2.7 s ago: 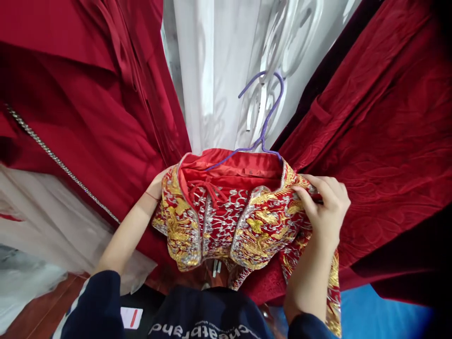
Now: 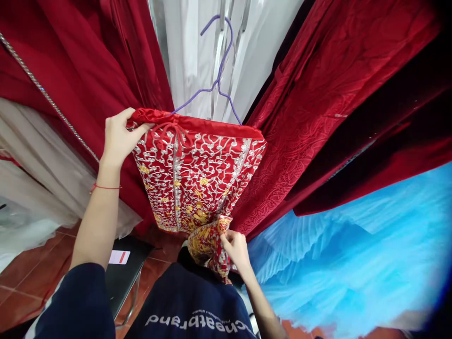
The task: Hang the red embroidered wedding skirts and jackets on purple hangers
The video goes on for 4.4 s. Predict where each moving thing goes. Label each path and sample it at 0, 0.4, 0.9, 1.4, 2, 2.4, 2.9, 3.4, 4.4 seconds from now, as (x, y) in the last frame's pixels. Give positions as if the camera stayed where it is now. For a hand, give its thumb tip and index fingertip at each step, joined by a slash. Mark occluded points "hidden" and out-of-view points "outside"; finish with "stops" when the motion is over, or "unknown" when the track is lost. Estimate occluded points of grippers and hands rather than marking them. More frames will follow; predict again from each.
red and gold embroidered jacket: (210, 245) (194, 252) (197, 248) (195, 251) (192, 253) (185, 261) (195, 252) (174, 280) outside
left hand: (154, 122)/(147, 116) (162, 132)/(151, 121) (206, 268)/(201, 237) (197, 245)/(195, 245) (188, 255)/(182, 261) (184, 269)/(181, 274) (156, 275)/(156, 285) (121, 284)/(135, 274) outside
right hand: (222, 233)/(227, 245) (198, 243)/(209, 260) (196, 233)/(202, 250) (207, 244)/(201, 250) (210, 260)/(215, 244) (202, 262)/(203, 265) (229, 253)/(217, 243) (210, 274)/(209, 286) outside/(34, 314)

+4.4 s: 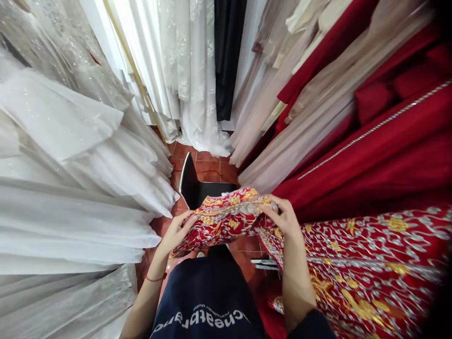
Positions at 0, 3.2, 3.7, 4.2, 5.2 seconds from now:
red embroidered skirt: (367, 268) (367, 268) (367, 268) (400, 320) outside
left hand: (197, 215)/(201, 217) (330, 260)/(326, 263) outside outside outside
right hand: (259, 204)/(261, 206) outside outside outside outside

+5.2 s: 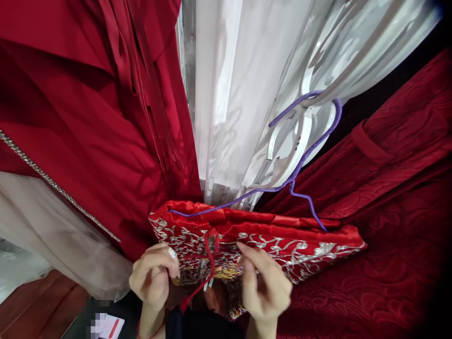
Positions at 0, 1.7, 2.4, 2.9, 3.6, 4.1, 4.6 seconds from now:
red embroidered skirt: (244, 245) (252, 253) (248, 260) (244, 258) (245, 251) (241, 254) hidden
left hand: (160, 266)/(173, 262) (192, 260)/(190, 237) (194, 244)/(195, 239) (196, 261)/(200, 252) (212, 254)/(218, 244) (210, 237)/(212, 234) unknown
right hand: (249, 259)/(241, 243) (219, 246)/(215, 247) (212, 258)/(205, 263) (207, 264)/(201, 278) (209, 261)/(207, 276) (199, 259)/(192, 262) (275, 276)/(275, 264)

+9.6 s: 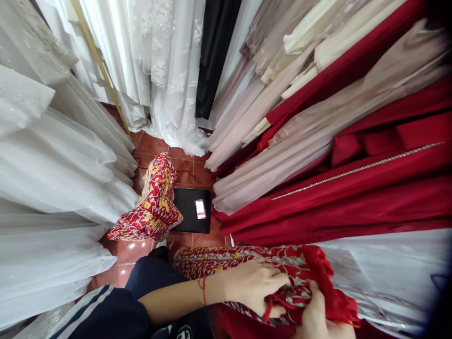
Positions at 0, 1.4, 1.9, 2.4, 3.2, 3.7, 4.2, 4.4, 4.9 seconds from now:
red embroidered skirt: (261, 268) (157, 190) (158, 193) (151, 187) (260, 201) (288, 269) outside outside outside
right hand: (309, 277)/(316, 275) (134, 205)/(137, 206) (134, 207)/(136, 207) (133, 199)/(130, 194) (221, 215)/(221, 210) unknown

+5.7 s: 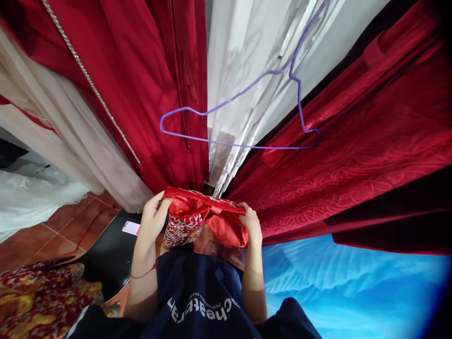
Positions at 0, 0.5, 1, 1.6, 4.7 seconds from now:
red embroidered skirt: (203, 218) (199, 207) (201, 190) (207, 178) (272, 170)
left hand: (171, 197)/(177, 194) (160, 171)/(163, 172) (162, 175)/(163, 179) (152, 136)/(145, 152) (200, 120)/(199, 122)
right hand: (241, 213)/(237, 207) (240, 200)/(240, 186) (241, 182)/(247, 177) (260, 180)/(267, 174) (429, 145)/outside

